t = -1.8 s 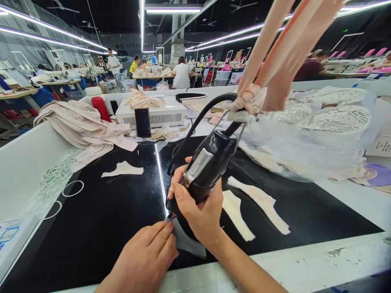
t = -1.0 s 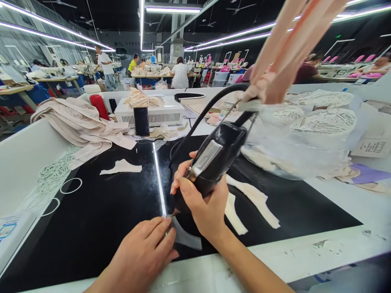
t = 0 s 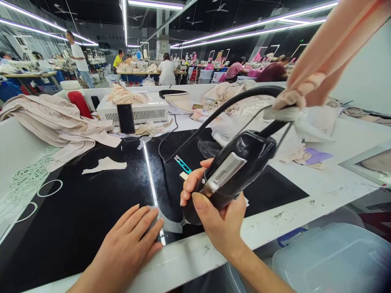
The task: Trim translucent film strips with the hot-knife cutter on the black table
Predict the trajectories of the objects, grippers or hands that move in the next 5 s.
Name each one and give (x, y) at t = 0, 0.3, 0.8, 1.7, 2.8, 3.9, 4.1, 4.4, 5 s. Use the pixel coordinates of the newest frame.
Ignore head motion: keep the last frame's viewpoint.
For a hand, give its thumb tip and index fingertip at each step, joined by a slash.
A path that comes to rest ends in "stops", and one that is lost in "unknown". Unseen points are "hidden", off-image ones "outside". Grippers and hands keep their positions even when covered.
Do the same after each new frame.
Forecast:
black hot-knife cutter: (227, 175) (226, 174) (224, 174) (224, 175) (229, 177) (225, 181) (226, 172) (207, 165) (146, 171)
translucent film strip: (164, 222) (162, 219) (161, 218) (160, 218) (158, 212) (163, 214) (160, 212) (155, 218) (140, 226)
left hand: (164, 241)/(165, 221) (176, 253)/(175, 231) (178, 252)/(177, 226) (177, 251)/(177, 227) (178, 231)/(177, 222) (179, 247)/(178, 228) (166, 236)/(167, 221) (119, 232)/(130, 219) (118, 233)/(127, 229)
right hand: (186, 189)/(203, 172) (186, 185)/(204, 172) (186, 187)/(202, 171) (186, 185)/(203, 170) (193, 183)/(206, 168) (190, 186)/(203, 174) (190, 179)/(202, 166) (174, 180)/(185, 163) (114, 192)/(134, 172)

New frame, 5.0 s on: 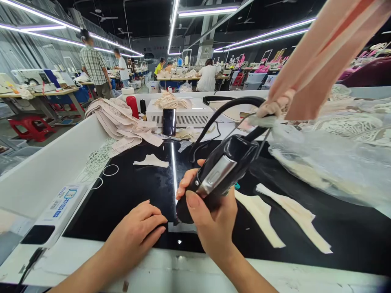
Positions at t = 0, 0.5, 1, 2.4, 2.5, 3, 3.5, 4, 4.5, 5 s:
black hot-knife cutter: (217, 176) (209, 177) (213, 181) (251, 178) (249, 176) (243, 174) (252, 180) (247, 192) (273, 176) (265, 175)
translucent film strip: (182, 227) (181, 227) (178, 228) (200, 231) (200, 230) (199, 228) (198, 231) (190, 237) (197, 219) (192, 217)
left hand: (162, 226)/(169, 226) (164, 235)/(174, 230) (161, 229)/(168, 232) (183, 245)/(199, 218) (184, 244)/(199, 216) (187, 251)/(198, 215) (185, 253)/(202, 213) (186, 252)/(201, 214) (177, 233)/(184, 228) (186, 214)/(192, 202)
right hand: (182, 188)/(202, 174) (177, 186)/(190, 172) (179, 192)/(191, 178) (212, 185)/(226, 171) (211, 182)/(226, 168) (209, 182)/(224, 167) (211, 188)/(223, 176) (207, 200)/(218, 179) (229, 183)/(244, 167) (227, 179)/(243, 172)

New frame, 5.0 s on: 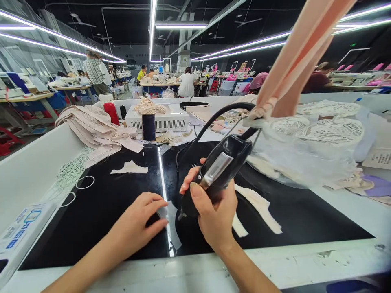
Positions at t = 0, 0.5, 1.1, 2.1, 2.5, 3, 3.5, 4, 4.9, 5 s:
black hot-knife cutter: (217, 173) (211, 172) (212, 178) (218, 185) (226, 182) (225, 175) (217, 184) (220, 186) (216, 187) (220, 190)
translucent film strip: (169, 219) (169, 223) (168, 224) (168, 221) (174, 217) (177, 224) (174, 229) stops
left hand: (163, 217)/(169, 204) (173, 246)/(179, 212) (172, 246)/(179, 214) (175, 237)/(178, 211) (167, 223)/(172, 216) (171, 229)/(179, 228) (174, 239)/(182, 230) (169, 235)/(181, 228) (170, 252)/(182, 237) (170, 253)/(183, 237)
right hand: (188, 180)/(202, 171) (183, 180)/(195, 171) (183, 187)/(194, 174) (184, 197)/(198, 178) (194, 190)/(207, 178) (193, 183)/(208, 174) (185, 195)/(199, 178) (189, 195)/(201, 182) (188, 195)/(198, 182) (188, 198)/(199, 183)

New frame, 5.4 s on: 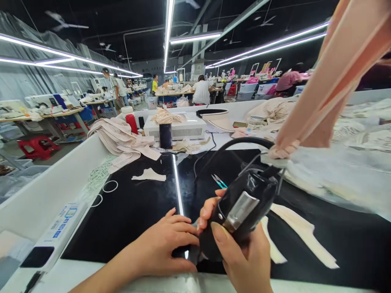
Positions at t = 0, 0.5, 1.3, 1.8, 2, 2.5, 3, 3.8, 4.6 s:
black hot-knife cutter: (241, 210) (270, 198) (271, 198) (288, 196) (280, 194) (267, 180) (255, 167) stops
translucent film strip: (194, 247) (204, 239) (203, 237) (208, 239) (207, 237) (201, 238) (192, 244) (152, 189) (150, 173)
left hand: (196, 278)/(207, 253) (204, 282)/(212, 249) (195, 271)/(213, 257) (194, 270)/(212, 258) (193, 261)/(208, 251) (187, 237)/(194, 229) (186, 234)/(186, 235) (147, 184)/(143, 183) (149, 178)/(148, 176)
right hand: (210, 215)/(218, 198) (231, 199)/(243, 186) (228, 198)/(240, 192) (241, 196)/(256, 187) (240, 194)/(253, 187) (241, 196)/(258, 172) (199, 227)/(187, 216) (162, 184)/(159, 189) (156, 174)/(152, 176)

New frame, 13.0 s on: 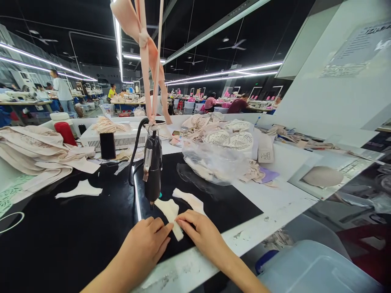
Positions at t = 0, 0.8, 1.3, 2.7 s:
translucent film strip: (170, 213) (171, 170) (147, 254) (93, 275)
left hand: (164, 235)/(173, 226) (166, 234)/(176, 225) (145, 220)/(156, 241) (98, 250)/(93, 258)
right hand: (179, 218)/(175, 227) (187, 167)/(181, 172) (171, 228)/(157, 238) (124, 256)/(125, 258)

